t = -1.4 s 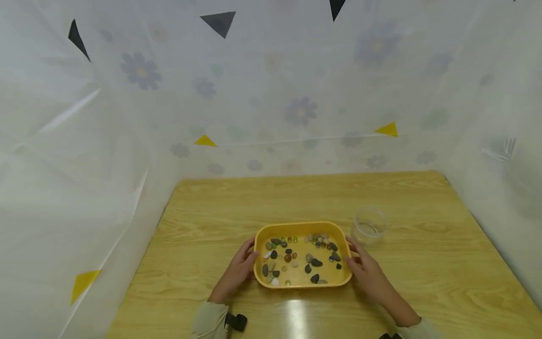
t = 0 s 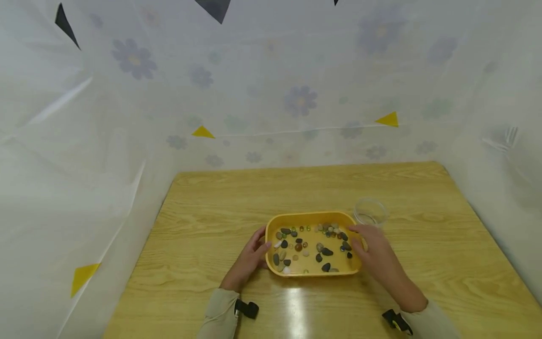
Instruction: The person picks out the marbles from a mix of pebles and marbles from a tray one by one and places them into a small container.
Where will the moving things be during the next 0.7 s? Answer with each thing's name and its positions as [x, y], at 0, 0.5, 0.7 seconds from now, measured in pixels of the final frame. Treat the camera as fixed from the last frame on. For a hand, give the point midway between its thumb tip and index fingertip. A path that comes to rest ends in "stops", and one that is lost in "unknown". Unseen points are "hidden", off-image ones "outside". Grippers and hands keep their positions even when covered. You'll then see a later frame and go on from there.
right hand: [351, 234] [334, 235] [330, 234]

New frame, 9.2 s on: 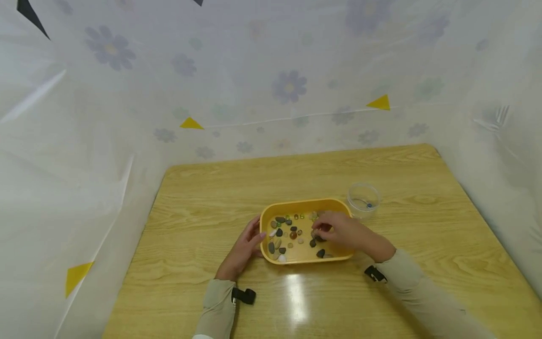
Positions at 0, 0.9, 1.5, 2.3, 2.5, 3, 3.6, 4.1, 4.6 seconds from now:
yellow-green glass marble: [314, 229] [360, 200] [361, 192] [356, 191] [356, 190] hidden hidden hidden hidden
right hand: [317, 233] [363, 202] [363, 193] [358, 190] [358, 190] [360, 189] [350, 203] [338, 226] [336, 237]

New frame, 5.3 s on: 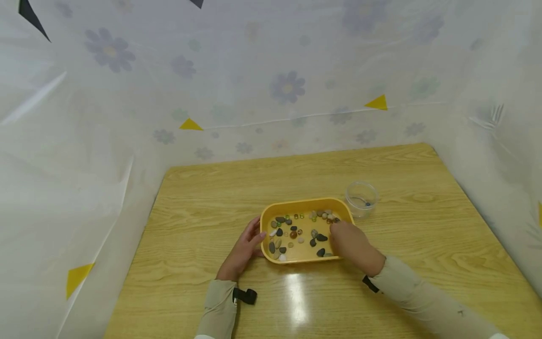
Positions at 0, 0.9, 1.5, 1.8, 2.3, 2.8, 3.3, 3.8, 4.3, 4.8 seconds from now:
right hand: [339, 237] [338, 235] [337, 237] [337, 238] [335, 229] [358, 202] [368, 198] [367, 203] stops

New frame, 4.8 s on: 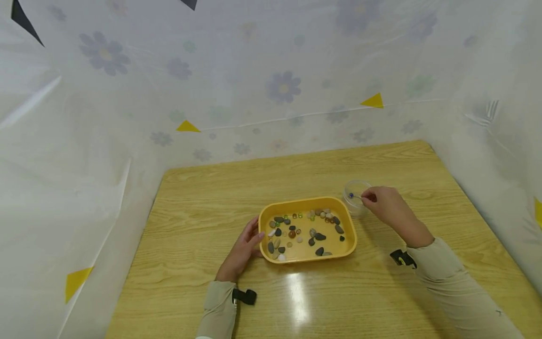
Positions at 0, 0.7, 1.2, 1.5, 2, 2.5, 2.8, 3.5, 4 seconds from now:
right hand: [364, 201] [354, 203] [340, 213] [334, 221] stops

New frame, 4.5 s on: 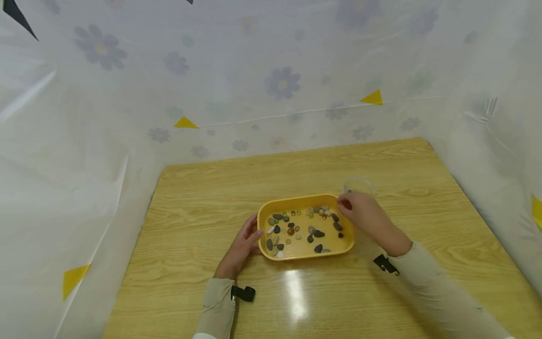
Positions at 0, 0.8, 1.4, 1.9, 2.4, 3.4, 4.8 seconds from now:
amber glass marble: [340, 202] [349, 188] [346, 189] hidden hidden hidden hidden
right hand: [340, 207] [351, 188] [348, 190] [351, 187] [357, 185] [332, 205] [327, 220]

